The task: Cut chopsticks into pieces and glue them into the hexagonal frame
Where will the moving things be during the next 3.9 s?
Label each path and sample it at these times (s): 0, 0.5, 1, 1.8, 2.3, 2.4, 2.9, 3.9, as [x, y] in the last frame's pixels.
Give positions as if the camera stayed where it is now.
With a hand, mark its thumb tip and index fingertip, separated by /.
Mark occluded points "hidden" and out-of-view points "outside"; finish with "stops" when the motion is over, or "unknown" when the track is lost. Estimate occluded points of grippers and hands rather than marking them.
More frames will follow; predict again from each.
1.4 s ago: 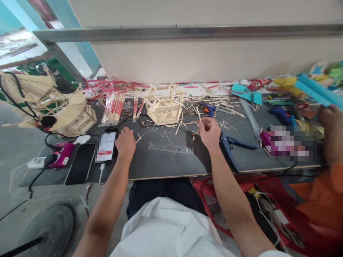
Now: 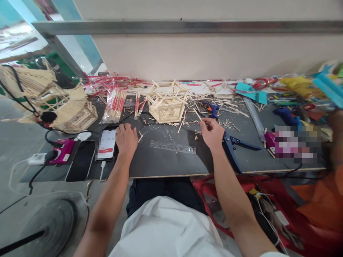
short wooden stick: [198, 116] [196, 105] [182, 99] [182, 100] [182, 99] [182, 99] [182, 100] [185, 103]
left hand: [134, 129]/[131, 126] [152, 101]/[153, 103] [173, 95]/[175, 93] [175, 96]/[179, 97] [176, 97]/[179, 96] [176, 97]/[179, 96] [177, 97]/[179, 98] [178, 98]/[181, 100]
right hand: [201, 121]/[201, 120] [204, 111]/[201, 110] [192, 104]/[188, 105] [190, 104]/[186, 104] [191, 104]/[187, 104] [191, 104]/[187, 104] [191, 105]/[187, 104] [193, 111]/[190, 110]

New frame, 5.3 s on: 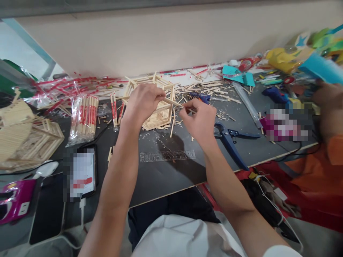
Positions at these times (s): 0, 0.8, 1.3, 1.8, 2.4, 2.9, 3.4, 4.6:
short wooden stick: [173, 102] [165, 140] [167, 137] [161, 134] [155, 135] stops
blue cutting pliers: [229, 138] [229, 138] [227, 135] [232, 138] [170, 147] [166, 147] [164, 146] [168, 147]
left hand: [162, 96]/[165, 100] [150, 147]/[159, 142] [151, 146]/[157, 140] [147, 145]/[156, 141] [146, 143]/[152, 138] [148, 146]/[153, 142] [147, 147]/[154, 140] [149, 147]/[155, 140]
right hand: [184, 111]/[181, 110] [167, 143]/[161, 144] [211, 137]/[217, 123] [232, 149]/[232, 153] [175, 157]/[172, 161] [171, 156]/[166, 157] [171, 155]/[169, 161] [172, 154]/[176, 163]

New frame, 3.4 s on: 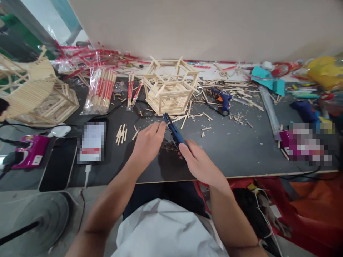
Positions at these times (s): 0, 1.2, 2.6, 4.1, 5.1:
short wooden stick: [167, 125] [168, 124] [168, 124] [168, 129] [171, 138]
short wooden stick: [185, 119] [185, 119] [188, 119] [175, 126] [176, 132]
blue cutting pliers: [176, 133] [179, 136] [251, 145] stops
left hand: [157, 131]/[165, 126] [159, 131]/[166, 126] [173, 121]/[171, 122] [168, 128]/[170, 131] [179, 133]/[180, 137]
right hand: [180, 144]/[176, 149] [181, 144]/[182, 154] [188, 129]/[191, 135] [170, 128]/[171, 129] [172, 128]/[177, 127]

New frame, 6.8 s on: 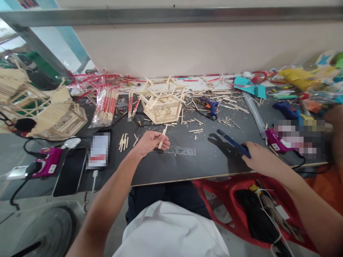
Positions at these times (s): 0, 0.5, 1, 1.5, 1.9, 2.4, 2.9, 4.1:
blue cutting pliers: [235, 144] [188, 138] [181, 134] [178, 136] [177, 136] [177, 138] [182, 135] [224, 138]
right hand: [240, 153]/[238, 151] [185, 145]/[195, 149] [180, 142]/[191, 145] [177, 144]/[186, 145] [175, 143]/[186, 146] [174, 140]/[187, 147] [183, 139]/[193, 145] [217, 140]/[225, 133]

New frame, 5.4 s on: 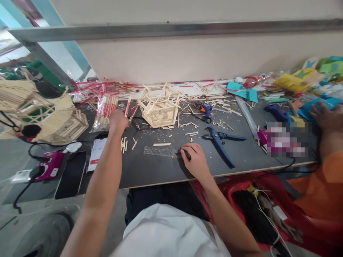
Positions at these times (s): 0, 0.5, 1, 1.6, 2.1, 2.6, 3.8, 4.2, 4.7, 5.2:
clear and red chopstick wrapper: [128, 108] [120, 103] [108, 95] [174, 173] [177, 170] hidden hidden hidden hidden hidden
long wooden chopstick: hidden hidden [109, 95] [190, 167] [206, 158] [211, 153] [190, 144] [184, 140] [180, 142] [181, 140]
long wooden chopstick: hidden hidden [110, 96] [190, 168] [206, 159] [211, 155] [191, 145] [184, 142] [179, 145] [193, 143]
right hand: [183, 151]/[179, 151] [184, 151]/[181, 151] [187, 150]/[184, 149] [176, 168]/[172, 178] [222, 147]/[213, 158] [230, 144]/[219, 151] [205, 138]/[199, 142] [198, 134]/[196, 137] [190, 138]/[197, 130] [194, 134]/[199, 130]

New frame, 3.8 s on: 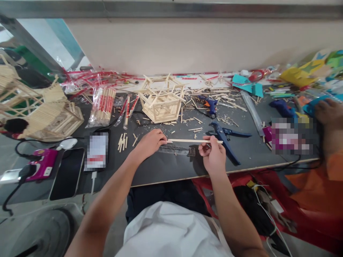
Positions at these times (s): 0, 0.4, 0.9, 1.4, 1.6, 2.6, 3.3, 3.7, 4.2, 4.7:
short wooden stick: [168, 142] [168, 142] hidden hidden hidden [163, 142] [163, 143] stops
long wooden chopstick: [195, 141] [189, 137] [183, 139] [186, 137] [188, 125] [172, 126] stops
long wooden chopstick: [195, 142] [189, 138] [182, 142] [198, 140] stops
left hand: [166, 140]/[166, 144] [162, 139]/[161, 141] [160, 138]/[164, 139] [164, 133]/[163, 135] [167, 136]/[165, 136] [172, 137]/[171, 141] [171, 137]/[171, 141] [170, 138]/[170, 141] [168, 140]/[166, 145] [168, 140]/[166, 145]
right hand: [212, 135]/[204, 139] [204, 130]/[200, 133] [196, 135]/[202, 126] [200, 130]/[205, 126] [194, 118]/[198, 110] [167, 126]/[168, 131] [167, 126]/[165, 131] [166, 126]/[165, 131] [216, 144]/[226, 129] [230, 144]/[232, 143]

